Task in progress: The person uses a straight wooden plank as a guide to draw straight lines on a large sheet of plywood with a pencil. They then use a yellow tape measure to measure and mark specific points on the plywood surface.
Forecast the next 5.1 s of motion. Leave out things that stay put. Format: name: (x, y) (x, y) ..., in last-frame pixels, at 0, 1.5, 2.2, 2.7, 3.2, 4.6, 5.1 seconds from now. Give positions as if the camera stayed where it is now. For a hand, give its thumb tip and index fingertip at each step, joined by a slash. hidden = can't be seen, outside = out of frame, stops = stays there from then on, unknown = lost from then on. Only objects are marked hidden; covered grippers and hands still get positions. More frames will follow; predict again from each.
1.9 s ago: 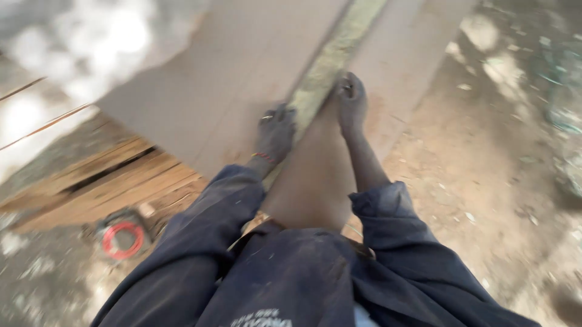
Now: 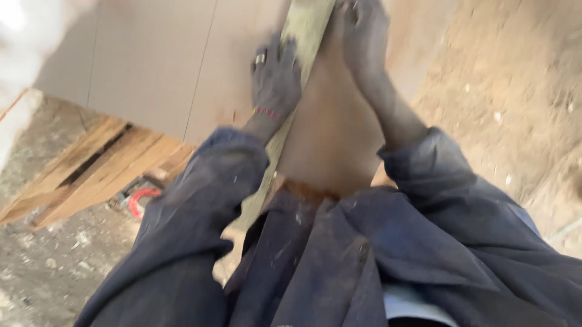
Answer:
long greenish wooden plank: (305, 38) outside outside outside (205, 72) (163, 37) (161, 36)
large plywood sheet: (173, 50) (173, 50) (173, 50) outside outside outside outside
pencil: (353, 7) outside (389, 23) hidden hidden hidden hidden
left hand: (296, 61)/(291, 35) (299, 67)/(294, 41) (307, 73)/(291, 41) (295, 88)/(277, 55) (211, 125)/(191, 98) (161, 160)/(164, 188) (160, 152)/(161, 182)
right hand: (334, 35)/(341, 55) outside (388, 15)/(384, 14) (388, 119)/(390, 113) (387, 119)/(388, 117) (379, 156)/(362, 164) (381, 152)/(364, 161)

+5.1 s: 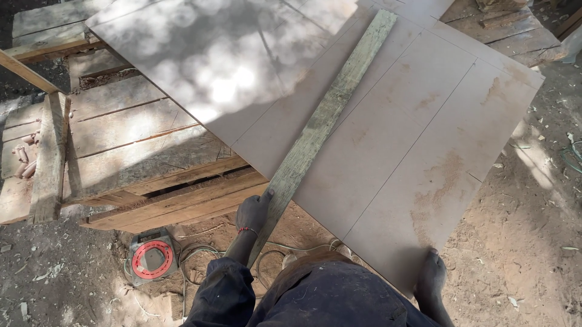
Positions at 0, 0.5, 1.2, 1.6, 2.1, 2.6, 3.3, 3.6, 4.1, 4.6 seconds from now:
long greenish wooden plank: (320, 125) (312, 128) (292, 128) (282, 112) (245, 102) (244, 103) (236, 107) (221, 98) (210, 99) (198, 104)
large plywood sheet: (316, 73) (317, 74) (321, 74) (319, 72) (320, 70) (317, 77) (314, 81) (315, 80) (304, 83) (286, 96)
left hand: (271, 189)/(258, 211) (272, 188)/(262, 211) (272, 189)/(269, 213) (265, 182)/(264, 204) (258, 165)/(261, 183) (262, 164)/(271, 172) (282, 180)/(290, 183) (308, 202)/(311, 202) (269, 190)/(273, 200) (209, 188)/(212, 190)
right hand: (437, 251)/(419, 257) (436, 251)/(419, 258) (436, 251)/(417, 255) (436, 250)/(417, 257) (437, 251)/(422, 257) (438, 252)/(419, 256) (443, 242)/(437, 245) (442, 237)/(435, 243) (394, 247)/(381, 250) (352, 276)/(351, 279)

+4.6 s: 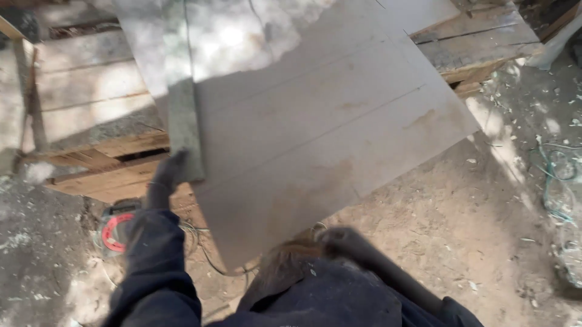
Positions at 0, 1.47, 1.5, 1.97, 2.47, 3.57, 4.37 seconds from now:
long greenish wooden plank: (179, 55) (119, 75) stops
large plywood sheet: (273, 59) (240, 72) (241, 72) (237, 75) (242, 80) (233, 103) (233, 103)
left hand: (187, 148)/(190, 152) (204, 257)/(216, 252) (213, 256)/(225, 250) (306, 223)/(303, 228) (311, 214)/(306, 217) unknown
right hand: (326, 236)/(324, 240) (364, 208)/(363, 212) (361, 211)/(360, 215) (437, 106)/(429, 115) (418, 95)/(413, 100) (457, 137)/(461, 142) (397, 87)/(400, 76)

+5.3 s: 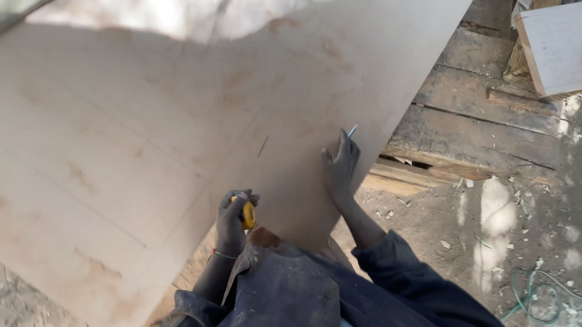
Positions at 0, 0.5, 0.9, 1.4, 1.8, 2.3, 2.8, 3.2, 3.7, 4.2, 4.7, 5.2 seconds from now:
large plywood sheet: (218, 68) (218, 68) (215, 62) (225, 65) (218, 75) (211, 72) (217, 75) (223, 82) (222, 82) (221, 85) stops
pencil: (352, 133) (365, 184) hidden hidden hidden hidden hidden hidden hidden hidden hidden hidden
yellow tape measure: (246, 213) (268, 256) (261, 251) (271, 246) (276, 242) stops
left hand: (245, 197)/(252, 193) (266, 233)/(268, 234) (274, 228)/(270, 235) (275, 223)/(276, 229) (271, 218)/(274, 220) (268, 215)/(271, 218) (272, 217)/(274, 220) (270, 217)/(272, 219) stops
right hand: (326, 150)/(342, 130) (353, 188)/(369, 174) (355, 179)/(356, 177) (354, 180)/(351, 179) (355, 182)/(350, 184) (355, 181)/(350, 184) (355, 182)/(351, 185) (355, 182)/(351, 186) (356, 182)/(352, 186) stops

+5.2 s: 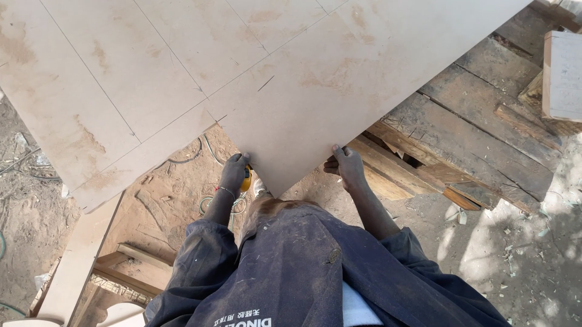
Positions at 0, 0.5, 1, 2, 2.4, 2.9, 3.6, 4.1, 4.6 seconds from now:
large plywood sheet: (248, 29) (250, 30) (251, 26) (266, 22) stops
pencil: hidden hidden hidden (277, 123) (304, 134) (322, 144) (367, 94) (366, 62) (373, 61)
yellow tape measure: (246, 180) (244, 180) (245, 179) (282, 142) (320, 151) (338, 157) (394, 113) (386, 83) (391, 84)
left hand: (247, 154)/(250, 158) (247, 153)/(250, 159) (249, 156)/(251, 161) (269, 134)/(275, 144) (309, 160)/(304, 163) (327, 160)/(316, 166) (257, 140)/(256, 148) (294, 139)/(280, 141) (305, 138)/(285, 142)
right hand: (336, 144)/(332, 152) (335, 145)/(332, 153) (335, 146)/(333, 154) (270, 151)/(273, 133) (318, 147)/(306, 147) (342, 168)/(329, 158) (376, 108)/(371, 106) (375, 68)/(374, 72) (381, 67)/(380, 72)

